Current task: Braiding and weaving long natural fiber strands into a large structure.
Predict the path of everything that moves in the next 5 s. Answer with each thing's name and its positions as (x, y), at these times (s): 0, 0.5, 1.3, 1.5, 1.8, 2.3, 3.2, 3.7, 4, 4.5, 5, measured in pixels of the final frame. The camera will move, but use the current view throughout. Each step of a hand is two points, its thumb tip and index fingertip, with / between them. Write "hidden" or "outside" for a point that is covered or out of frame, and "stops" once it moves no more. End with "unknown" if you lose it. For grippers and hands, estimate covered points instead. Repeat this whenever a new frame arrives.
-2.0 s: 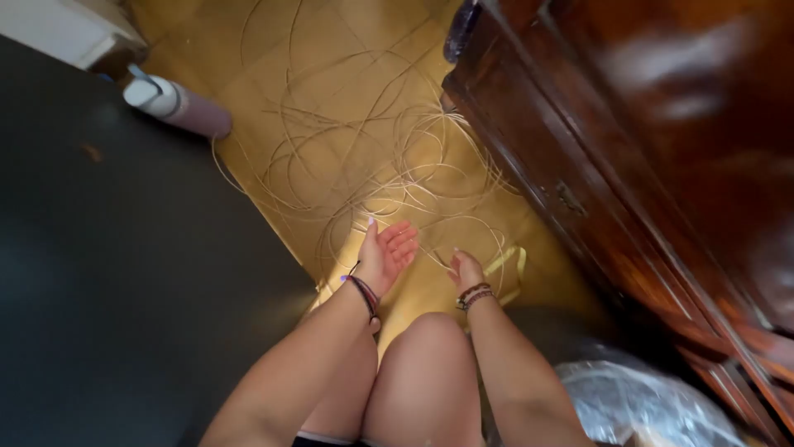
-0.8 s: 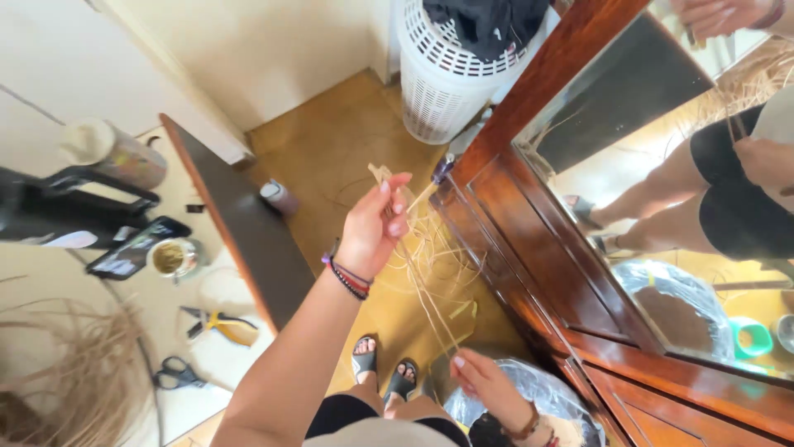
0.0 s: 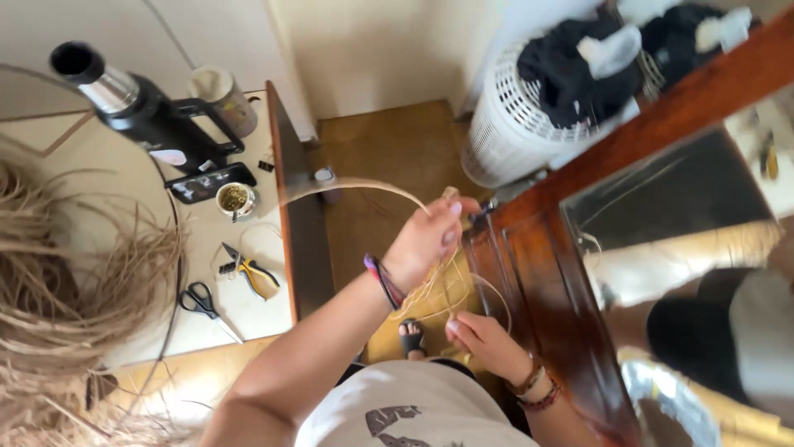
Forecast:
long tan fiber strand: (440, 276) (468, 324) (467, 294) (443, 254) (440, 224) (430, 195) (421, 217) (296, 357) (188, 431) outside outside
left hand: (458, 207)/(473, 207) (434, 261)/(454, 253) (437, 249)/(454, 225) (469, 298)/(478, 307) (416, 264)/(433, 253) (426, 298)/(442, 309) (402, 295)/(415, 266) (358, 365)/(383, 370) outside/(204, 420) outside outside
right hand: (452, 325)/(453, 340) (507, 227)/(501, 237) (452, 328)/(468, 341) (477, 262)/(435, 261) (496, 258)/(493, 288) (489, 171)/(460, 173) (436, 250)/(433, 265) (285, 347)/(289, 367) (203, 438)/(217, 445) outside outside

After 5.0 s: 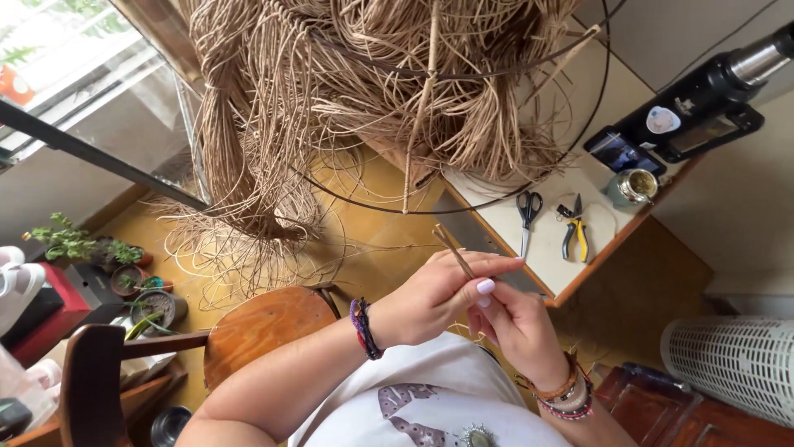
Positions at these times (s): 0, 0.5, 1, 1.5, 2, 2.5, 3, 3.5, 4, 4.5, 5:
long tan fiber strand: (464, 264) (518, 267) (531, 274) (541, 287) (643, 299) (506, 263) (449, 191) (371, 146) (330, 86) (373, 54) (389, 87)
left hand: (491, 283)/(521, 270) (391, 203)/(389, 261) (321, 219)/(356, 197) (460, 289)/(469, 242) (556, 347)/(583, 274) (498, 296)/(519, 206) (407, 218)/(402, 132) (347, 151)/(353, 149) (299, 84)/(307, 75) (360, 107)/(348, 56) (372, 113)/(371, 109)
right hand: (481, 293)/(469, 309) (586, 308)/(571, 307) (645, 342)/(634, 350) (615, 338)/(613, 337) (544, 319)/(562, 332) (521, 276)/(536, 283) (498, 198)/(498, 201) (397, 146)/(404, 155) (358, 88)/(350, 94) (376, 60)/(374, 60) (378, 87)/(387, 44)

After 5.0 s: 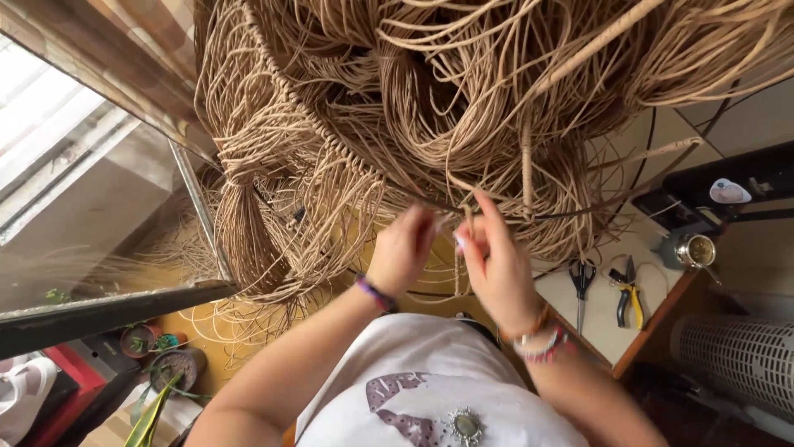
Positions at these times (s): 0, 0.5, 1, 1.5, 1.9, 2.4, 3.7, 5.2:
long tan fiber strand: (466, 216) (470, 237) (468, 242) (453, 262) (445, 264) (458, 265) (442, 259) (433, 249)
left hand: (437, 227)/(435, 222) (473, 234)/(474, 232) (467, 271)/(465, 252) (420, 284)/(420, 312) (377, 285)/(369, 291) (453, 283)/(467, 248) (423, 290)/(425, 280) (425, 276)/(430, 277)
right hand: (466, 235)/(478, 191) (469, 261)/(471, 262) (475, 249)/(460, 247) (485, 245)/(473, 248) (490, 244)/(476, 243) (482, 252)/(462, 251) (479, 253)/(456, 249) (461, 249)/(442, 245)

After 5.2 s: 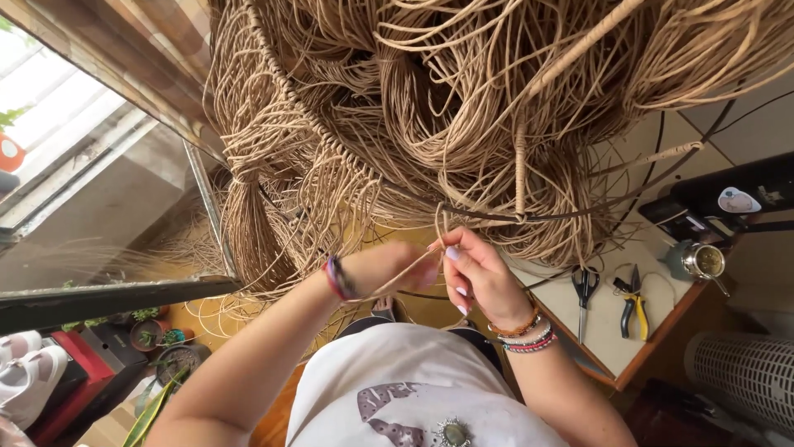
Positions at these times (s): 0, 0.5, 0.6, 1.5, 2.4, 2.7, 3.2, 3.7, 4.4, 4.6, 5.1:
long tan fiber strand: (428, 252) (431, 222) (421, 231) (426, 224) (433, 224) (426, 215) (377, 210) (376, 255) hidden hidden hidden
left hand: (420, 279)/(425, 280) (412, 235)/(438, 232) (401, 201)/(424, 217) (395, 109)/(391, 141) (419, 206)/(429, 225) (415, 217)/(434, 229) (368, 220)/(387, 215) (385, 283)/(338, 299) outside outside (598, 400)/(603, 400)
right hand: (454, 252)/(436, 248) (441, 244)/(429, 236) (438, 241)/(426, 232) (435, 267)/(422, 278) (441, 233)/(438, 215) (441, 209)/(442, 205) (377, 192)/(378, 192) (422, 257)/(436, 214) outside outside (569, 409)/(590, 410)

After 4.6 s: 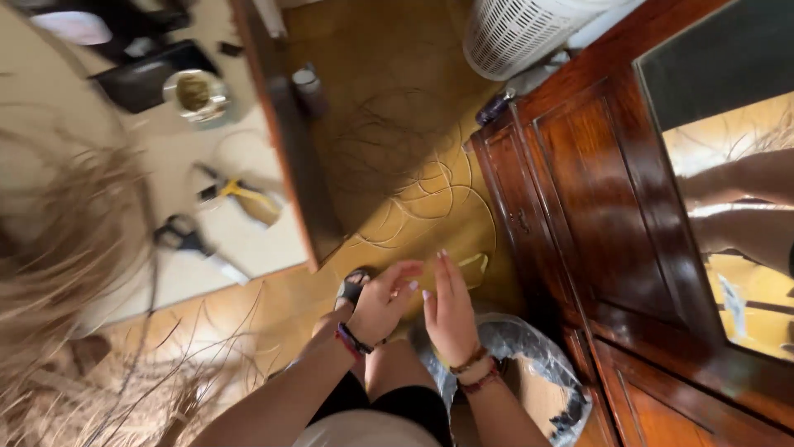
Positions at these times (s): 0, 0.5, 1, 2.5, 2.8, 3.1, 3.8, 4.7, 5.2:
long tan fiber strand: (471, 190) (471, 190) (450, 211) (429, 241) (450, 256) (426, 406) outside (365, 404) (348, 369)
left hand: (412, 284)/(420, 265) (429, 204)/(434, 197) (424, 199)/(428, 196) (468, 387)/(485, 318) (427, 378)/(452, 390) outside/(401, 417) (313, 444)/(345, 399) outside outside
right hand: (428, 288)/(434, 255) (434, 228)/(445, 207) (408, 240)/(425, 227) (486, 314)/(472, 322) (412, 405)/(385, 394) (427, 364)/(409, 399) (370, 400)/(364, 423) (373, 375)/(332, 348) outside/(327, 405)

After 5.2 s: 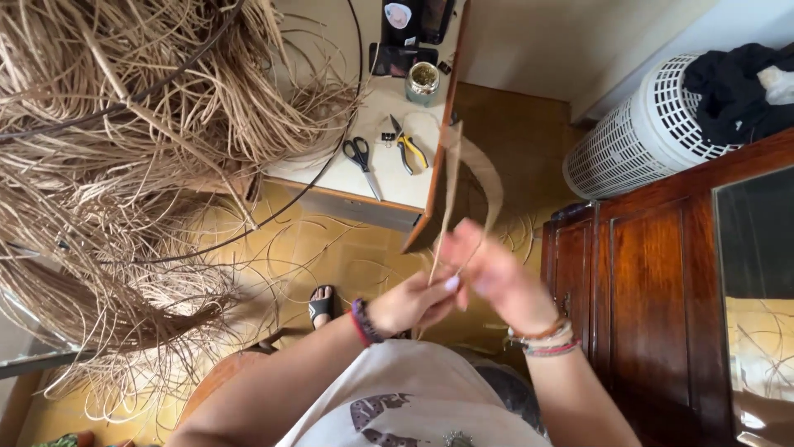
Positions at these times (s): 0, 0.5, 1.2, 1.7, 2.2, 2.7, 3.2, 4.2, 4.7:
long tan fiber strand: (469, 255) (445, 223) (438, 288) (449, 288) (394, 262) (494, 238) (506, 242) (346, 250) (224, 213)
left hand: (460, 280)/(457, 315) (450, 244)/(466, 232) (434, 243)/(477, 249) (449, 258)/(484, 270) (483, 303)/(500, 249) (297, 232)/(317, 201) (282, 207)/(277, 224) (297, 278)/(322, 251) (226, 231)/(223, 213)
right hand: (461, 288)/(453, 262) (480, 270)/(467, 277) (461, 311)/(449, 320) (478, 306)/(462, 322) (479, 293)/(476, 298) (565, 271)/(561, 271) (598, 271)/(595, 275) (376, 244)/(375, 242) (236, 210)/(228, 207)

